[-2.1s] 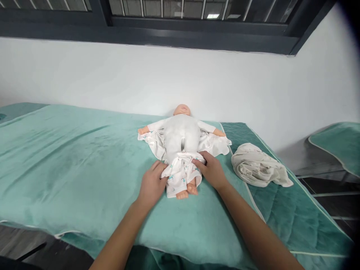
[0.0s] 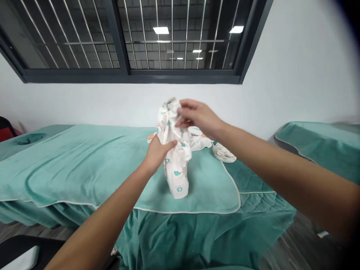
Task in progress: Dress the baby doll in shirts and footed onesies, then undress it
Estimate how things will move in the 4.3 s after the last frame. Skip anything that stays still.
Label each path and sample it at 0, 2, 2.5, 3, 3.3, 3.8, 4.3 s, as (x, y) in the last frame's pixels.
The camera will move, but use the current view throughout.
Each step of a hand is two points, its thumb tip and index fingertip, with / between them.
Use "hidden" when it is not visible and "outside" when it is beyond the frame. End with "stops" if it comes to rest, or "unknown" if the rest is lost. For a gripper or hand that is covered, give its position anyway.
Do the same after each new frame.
baby doll: (152, 137) (126, 134) (134, 131) stops
white baby pants with teal print: (174, 148) (161, 171) (164, 177) (173, 151) (174, 143) (162, 159) (119, 160)
white baby shirt with teal print: (199, 140) (199, 140) (181, 144) (189, 140) (193, 138) (170, 141) (119, 142)
left hand: (176, 140)/(172, 130) (119, 140)/(116, 142) (160, 155)/(166, 150) (180, 131)/(178, 124) (172, 125)/(173, 121) (169, 134)/(169, 127) (114, 152)/(115, 141)
right hand: (176, 109)/(174, 109) (152, 128)/(158, 133) (174, 133)/(177, 134) (176, 123)/(180, 126) (196, 143)/(197, 139) (171, 136)/(163, 140) (134, 149)/(131, 147)

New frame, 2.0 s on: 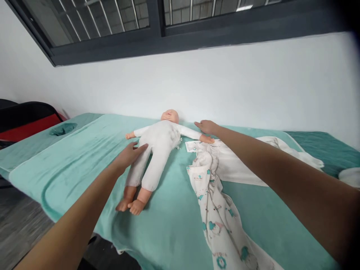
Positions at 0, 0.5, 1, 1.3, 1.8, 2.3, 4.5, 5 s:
baby doll: (159, 140) (187, 148) stops
white baby pants with teal print: (218, 214) (231, 234) (318, 238) outside hidden hidden hidden hidden
white baby shirt with teal print: (239, 167) (256, 163) hidden hidden hidden hidden hidden hidden
left hand: (148, 144)/(142, 144) (224, 190)/(236, 179) (355, 171)/(344, 143) outside unknown
right hand: (193, 123)/(199, 130) (244, 140)/(247, 142) unknown

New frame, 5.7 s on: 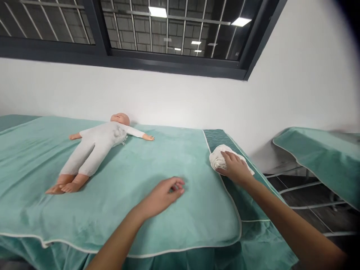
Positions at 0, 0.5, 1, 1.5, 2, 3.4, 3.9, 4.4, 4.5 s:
cream long-sleeved baby shirt: (221, 158) (171, 160) (175, 160) (167, 160) (166, 160) hidden (166, 160) (173, 159) (172, 162)
cream footed baby garment: (242, 164) (179, 157) (183, 155) (186, 156) (215, 169) (248, 184) stops
left hand: (183, 189)/(184, 187) (166, 166)/(166, 154) (158, 160)/(164, 159) (155, 160)/(156, 165) (147, 158)/(149, 158) unknown
right hand: (219, 165)/(222, 152) (176, 159)/(171, 150) (183, 154)/(178, 146) (189, 148)/(181, 145) (230, 151)/(223, 150) (209, 168)/(215, 154) (169, 134)/(173, 132) (210, 141)/(200, 140) (219, 146)/(213, 144)

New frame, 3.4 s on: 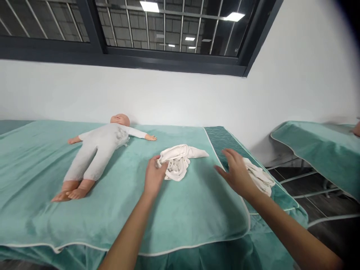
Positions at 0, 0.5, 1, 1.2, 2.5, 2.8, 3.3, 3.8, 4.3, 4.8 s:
cream long-sleeved baby shirt: hidden (179, 161) (184, 160) (183, 164) (181, 176) (180, 171) (180, 162) (179, 160) (179, 163) (178, 164)
right hand: (217, 165)/(221, 151) (180, 133)/(182, 132) (220, 139)/(209, 138) (229, 143)/(221, 141) (189, 157)/(192, 151) (188, 154)/(190, 146) (185, 148)/(188, 140) (184, 147)/(189, 138) (182, 150)/(188, 144) (179, 153)/(178, 148)

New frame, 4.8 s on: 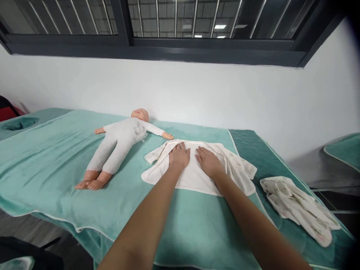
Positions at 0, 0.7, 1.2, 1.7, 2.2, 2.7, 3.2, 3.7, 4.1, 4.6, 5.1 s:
cream long-sleeved baby shirt: (195, 168) (193, 168) (188, 167) (187, 167) (188, 166) (191, 166) (196, 167) (196, 167) (196, 166) (195, 167) (192, 167)
left hand: (189, 148)/(183, 142) (180, 147)/(182, 144) (146, 152)/(147, 152) (148, 148)/(152, 143) (161, 152)/(163, 151) (163, 153)/(164, 149) (160, 149)/(161, 147) (161, 148)/(161, 146) (160, 148)/(161, 147) (160, 148)/(161, 146) (165, 153)/(163, 155)
right hand: (197, 155)/(196, 150) (197, 156)/(196, 149) (197, 156)/(196, 150) (197, 156)/(196, 150) (198, 156)/(196, 150) (213, 149)/(209, 145) (244, 157)/(247, 160) (236, 153)/(234, 147) (239, 155)/(237, 158) (237, 156)/(237, 161) (214, 153)/(211, 154)

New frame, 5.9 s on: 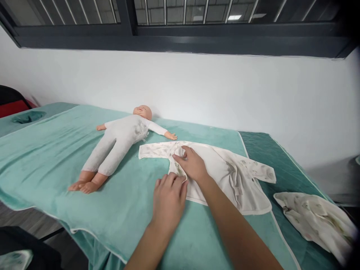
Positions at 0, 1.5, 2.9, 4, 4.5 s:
cream long-sleeved baby shirt: (209, 174) (204, 177) (197, 175) (202, 174) (201, 172)
left hand: (186, 182)/(187, 182) (194, 193)/(197, 189) (149, 177)/(152, 171) (163, 183)/(166, 178) (203, 169)/(199, 163)
right hand: (175, 155)/(180, 148) (198, 151)/(196, 150) (177, 163)/(173, 154) (246, 177)/(249, 180) (224, 206)/(223, 187)

